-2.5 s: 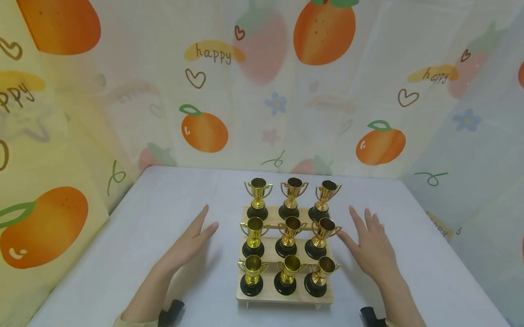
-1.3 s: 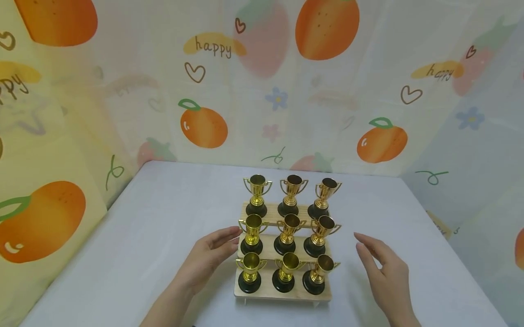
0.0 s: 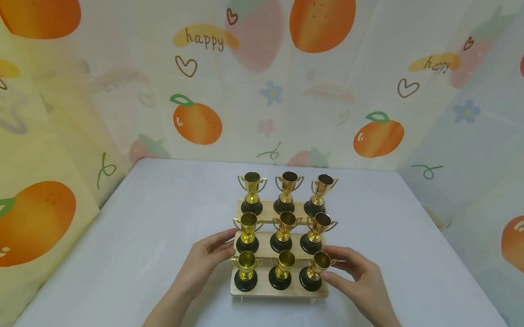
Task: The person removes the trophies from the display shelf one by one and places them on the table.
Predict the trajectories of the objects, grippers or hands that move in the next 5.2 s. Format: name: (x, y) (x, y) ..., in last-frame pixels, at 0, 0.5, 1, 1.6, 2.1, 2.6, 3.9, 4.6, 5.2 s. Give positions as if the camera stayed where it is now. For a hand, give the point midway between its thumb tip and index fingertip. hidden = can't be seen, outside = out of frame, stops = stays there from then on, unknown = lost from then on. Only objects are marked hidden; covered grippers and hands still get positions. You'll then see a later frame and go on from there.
small gold trophy with black base: (315, 271) (315, 270) (316, 271) (333, 271) (357, 247) (346, 223) (336, 220) stops
right hand: (317, 258) (313, 259) (314, 259) (333, 259) (359, 235) (347, 213) (333, 209) stops

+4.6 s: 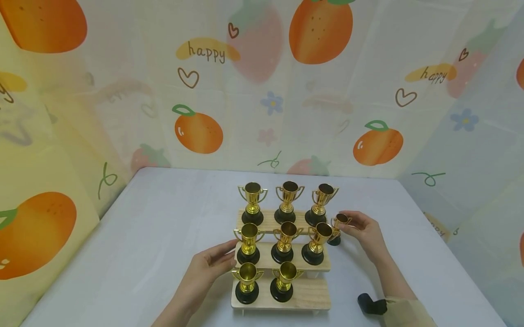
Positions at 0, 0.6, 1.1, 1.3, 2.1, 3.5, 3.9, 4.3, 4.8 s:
right hand: (333, 218) (332, 219) (333, 218) (335, 214) (376, 202) (287, 265) (279, 268) stops

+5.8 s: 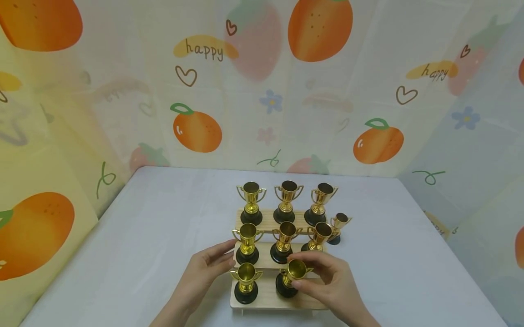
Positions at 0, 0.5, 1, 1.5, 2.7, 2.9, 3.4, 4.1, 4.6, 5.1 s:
small gold trophy with black base: (292, 278) (302, 278) (316, 281) (342, 276) (369, 240) (368, 236) (364, 232) stops
right hand: (287, 266) (299, 265) (312, 268) (341, 263) (368, 229) (367, 225) (361, 220) (358, 218) stops

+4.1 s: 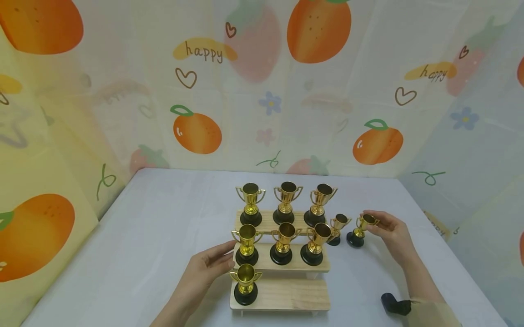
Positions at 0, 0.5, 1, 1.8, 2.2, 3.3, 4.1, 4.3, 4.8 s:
right hand: (357, 218) (356, 219) (355, 220) (355, 219) (356, 218) (371, 204) (321, 244) (289, 254) (250, 272)

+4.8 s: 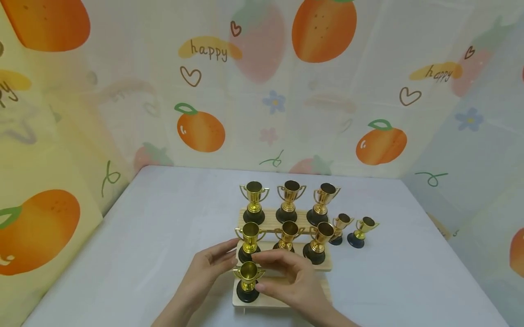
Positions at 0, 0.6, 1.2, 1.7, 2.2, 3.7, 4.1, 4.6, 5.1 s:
small gold trophy with black base: (248, 282) (248, 282) (248, 282) (249, 283) (259, 287) (326, 274) (352, 271) (382, 257) (393, 245)
right hand: (253, 269) (244, 268) (243, 269) (245, 271) (257, 276) (326, 262) (352, 258) (384, 244) (397, 231)

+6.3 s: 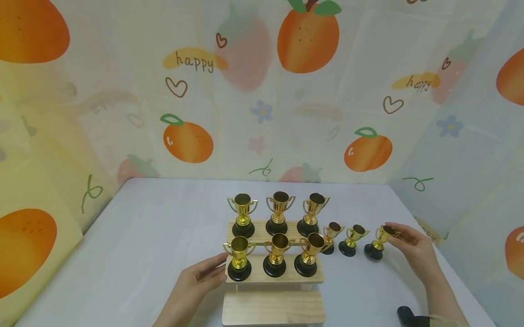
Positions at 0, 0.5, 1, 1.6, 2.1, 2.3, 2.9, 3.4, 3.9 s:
right hand: (379, 230) (374, 231) (373, 233) (373, 232) (374, 233) (374, 232) (380, 226) (390, 214) (369, 220)

